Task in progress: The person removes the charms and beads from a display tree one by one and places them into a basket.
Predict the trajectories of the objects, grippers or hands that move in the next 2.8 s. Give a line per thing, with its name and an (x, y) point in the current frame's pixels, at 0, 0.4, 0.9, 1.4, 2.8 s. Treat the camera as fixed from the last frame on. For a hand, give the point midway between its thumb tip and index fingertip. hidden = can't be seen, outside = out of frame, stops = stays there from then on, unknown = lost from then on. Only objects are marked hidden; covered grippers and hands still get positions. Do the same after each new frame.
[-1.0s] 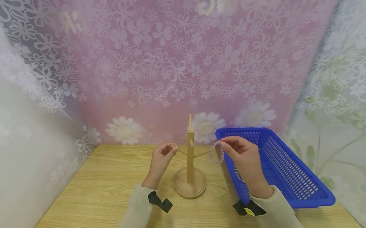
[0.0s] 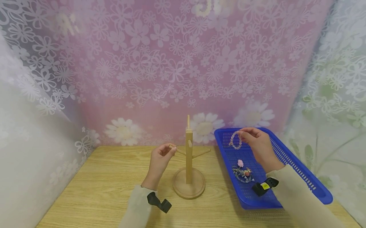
pale pink bead bracelet: (236, 141) (243, 139) (254, 140) (255, 151) (251, 167)
right hand: (241, 131) (249, 131) (261, 132) (260, 143) (256, 150)

